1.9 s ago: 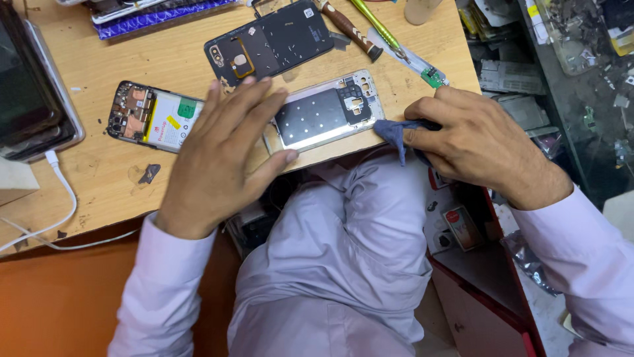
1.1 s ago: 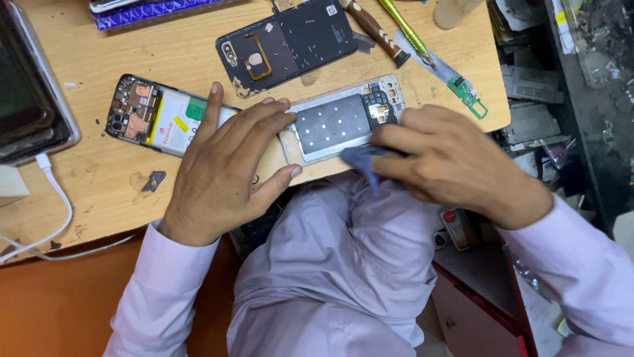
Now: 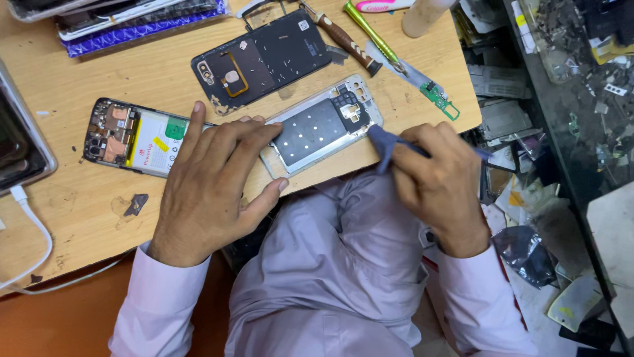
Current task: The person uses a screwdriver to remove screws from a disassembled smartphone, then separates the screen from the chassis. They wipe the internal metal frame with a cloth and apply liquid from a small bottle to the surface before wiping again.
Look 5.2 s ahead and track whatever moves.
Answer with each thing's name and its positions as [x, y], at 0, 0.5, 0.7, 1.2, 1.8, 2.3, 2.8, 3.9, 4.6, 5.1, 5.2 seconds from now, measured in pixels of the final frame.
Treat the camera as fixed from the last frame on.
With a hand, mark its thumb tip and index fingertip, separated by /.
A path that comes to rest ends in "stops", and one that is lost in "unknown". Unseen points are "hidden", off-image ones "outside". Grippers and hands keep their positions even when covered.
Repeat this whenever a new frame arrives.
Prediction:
silver phone frame: [319, 129] [316, 128] [317, 125] [311, 128] [313, 126] [311, 128] [310, 126] [305, 133] stops
blue cloth: [386, 145] [349, 163] [369, 144] [457, 66] [462, 122] [434, 122] [450, 107] [488, 72] [378, 138] [380, 124] [344, 153]
small plastic bottle with nozzle: [424, 15] [424, 15] [424, 15] [433, 11] [437, 122] [415, 123] [428, 112] [453, 39] [423, 18] stops
left hand: [280, 185]/[274, 127] [282, 182]/[274, 126] [284, 181]/[271, 124] [282, 181]/[262, 118] [284, 182]/[262, 117] [283, 183]/[260, 118] [282, 183]/[259, 118] [274, 185]/[256, 118] [282, 180]/[259, 116] stops
right hand: [388, 160]/[376, 146] [366, 167]/[360, 155] [372, 171]/[366, 159] [422, 45]/outside [452, 130]/[456, 116] [440, 117]/[441, 113] [446, 104]/[453, 105] [435, 55]/[477, 16] [384, 157]/[381, 141] [382, 152]/[373, 142] [375, 153]/[369, 144]

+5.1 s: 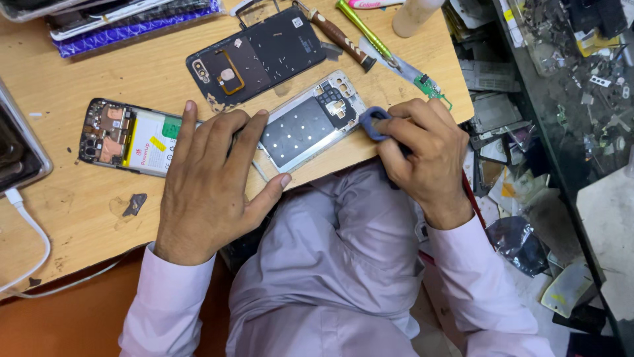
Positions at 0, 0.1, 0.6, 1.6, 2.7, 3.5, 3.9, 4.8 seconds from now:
silver phone frame: [305, 128] [304, 133] [304, 131] [305, 129] [305, 148] [302, 148] [306, 152] [297, 141]
blue cloth: [374, 122] [340, 151] [349, 150] [365, 101] [375, 136] [358, 150] [352, 112] [362, 111]
left hand: [281, 182]/[260, 118] [282, 180]/[259, 117] [283, 180]/[260, 118] [282, 182]/[260, 118] [337, 178]/[311, 106] [348, 169]/[322, 108] [351, 172]/[327, 110] [337, 177]/[349, 144]
right hand: [376, 150]/[368, 139] [371, 151]/[364, 141] [367, 153]/[361, 141] [381, 130]/[370, 112] [385, 161]/[377, 142] [374, 165]/[362, 144] [380, 133]/[364, 116] [384, 118]/[357, 108]

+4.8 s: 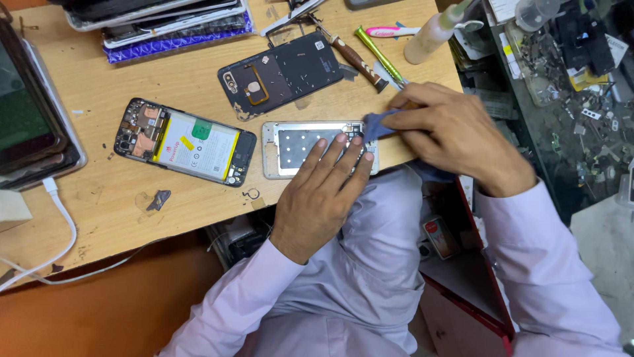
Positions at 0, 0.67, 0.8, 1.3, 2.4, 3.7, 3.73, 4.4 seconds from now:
blue cloth: [380, 125] [379, 115] [390, 114] [384, 115] [361, 109] [317, 113] [319, 113] [347, 115]
left hand: [353, 185]/[366, 155] [349, 191]/[366, 159] [350, 189]/[365, 158] [356, 189]/[367, 159] [355, 187]/[368, 161] [344, 196]/[367, 167] [343, 196]/[367, 167] [357, 195]/[357, 156]
right hand: [400, 132]/[375, 121] [398, 127]/[385, 113] [386, 122]/[380, 104] [381, 125]/[380, 106] [373, 120]/[375, 107] [323, 119]/[326, 107] [325, 121]/[327, 107] [353, 123]/[356, 109]

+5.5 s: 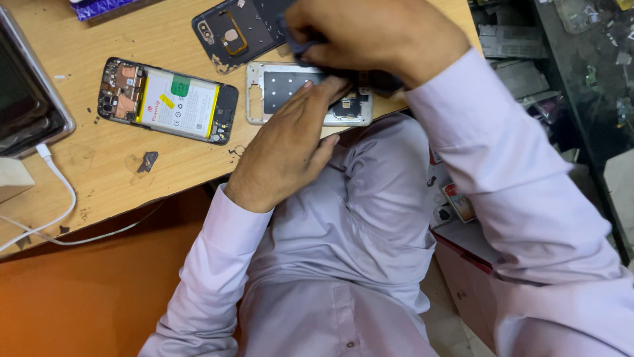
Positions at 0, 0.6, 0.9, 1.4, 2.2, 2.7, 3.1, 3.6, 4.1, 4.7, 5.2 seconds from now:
silver phone frame: [305, 94] [312, 90] [329, 56] outside outside [336, 116] [330, 109] [327, 99] stops
blue cloth: [309, 52] [554, 92] [516, 123] [388, 99] [384, 49] [479, 172] [410, 178] [390, 203] [383, 223] [399, 152] [363, 89]
left hand: [334, 139]/[338, 79] [306, 122]/[303, 75] [310, 64]/[303, 58] outside [233, 2]/outside [311, 145]/[325, 117] [356, 172]/[338, 126] [393, 199]/[379, 169] [380, 202]/[369, 193] [363, 135]/[302, 68] [359, 136]/[303, 65]
right hand: [305, 60]/[300, 43] [596, 54]/[577, 65] [536, 98]/[548, 100] [360, 106]/[365, 80] outside [508, 131]/[526, 119] [426, 146]/[431, 129] [393, 194]/[408, 175] [383, 247]/[393, 232] [396, 116]/[390, 97] [362, 88]/[334, 67]

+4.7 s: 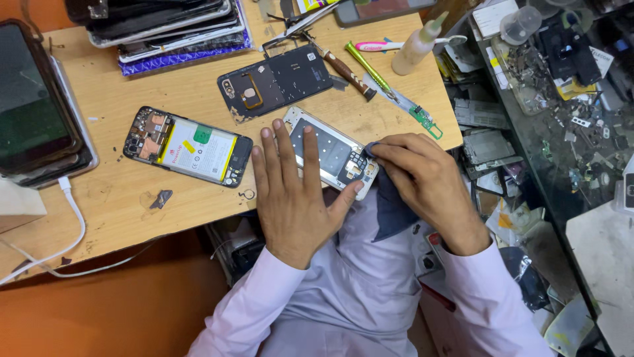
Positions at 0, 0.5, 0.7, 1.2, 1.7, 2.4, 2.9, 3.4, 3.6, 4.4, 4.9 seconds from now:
silver phone frame: [327, 152] [327, 151] [328, 153] [331, 154] [336, 155] [333, 160] [337, 162] [345, 172] [330, 169] [330, 159] [334, 172]
blue cloth: [390, 198] [358, 141] [377, 164] [379, 165] [379, 167] [360, 156] [364, 158] [382, 215] [359, 224] [352, 162] [377, 173]
left hand: [357, 182]/[303, 123] [353, 182]/[305, 121] [352, 184]/[302, 121] [352, 187]/[308, 123] [351, 192]/[314, 125] [351, 190]/[317, 124] [350, 194]/[324, 127] [344, 184]/[336, 131] [348, 171]/[316, 117] [344, 174]/[319, 112] unknown
right hand: [387, 166]/[381, 149] [357, 140]/[332, 122] [376, 158]/[351, 137] [383, 157]/[358, 140] [381, 153]/[353, 134] [345, 131]/[324, 113] [349, 129]/[326, 111] [382, 189]/[378, 168] [365, 194]/[362, 173] [347, 166]/[334, 141] [331, 125]/[335, 97]

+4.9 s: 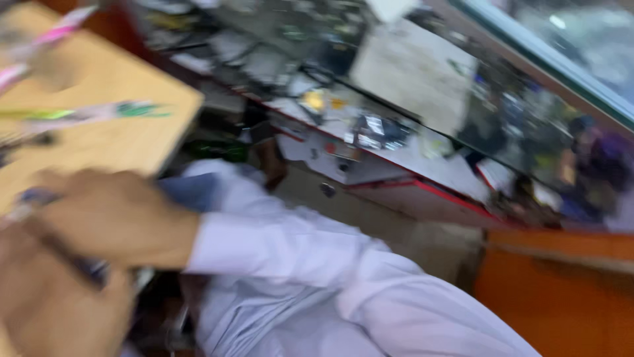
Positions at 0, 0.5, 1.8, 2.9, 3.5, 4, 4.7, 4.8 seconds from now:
silver phone frame: [119, 232] [134, 239] [104, 226] [106, 228] [105, 231] [96, 227] [113, 229] [113, 226]
blue cloth: [183, 191] [219, 185] [219, 181] [214, 179] [215, 179] [207, 172] [178, 185] [190, 184]
right hand: [75, 192]/[51, 163] [106, 190]/[97, 177] [213, 161]/[193, 155] [196, 152]/[173, 148] [202, 152]/[181, 145] [198, 147]/[167, 142] [175, 157]/[142, 150] [180, 153]/[151, 140]

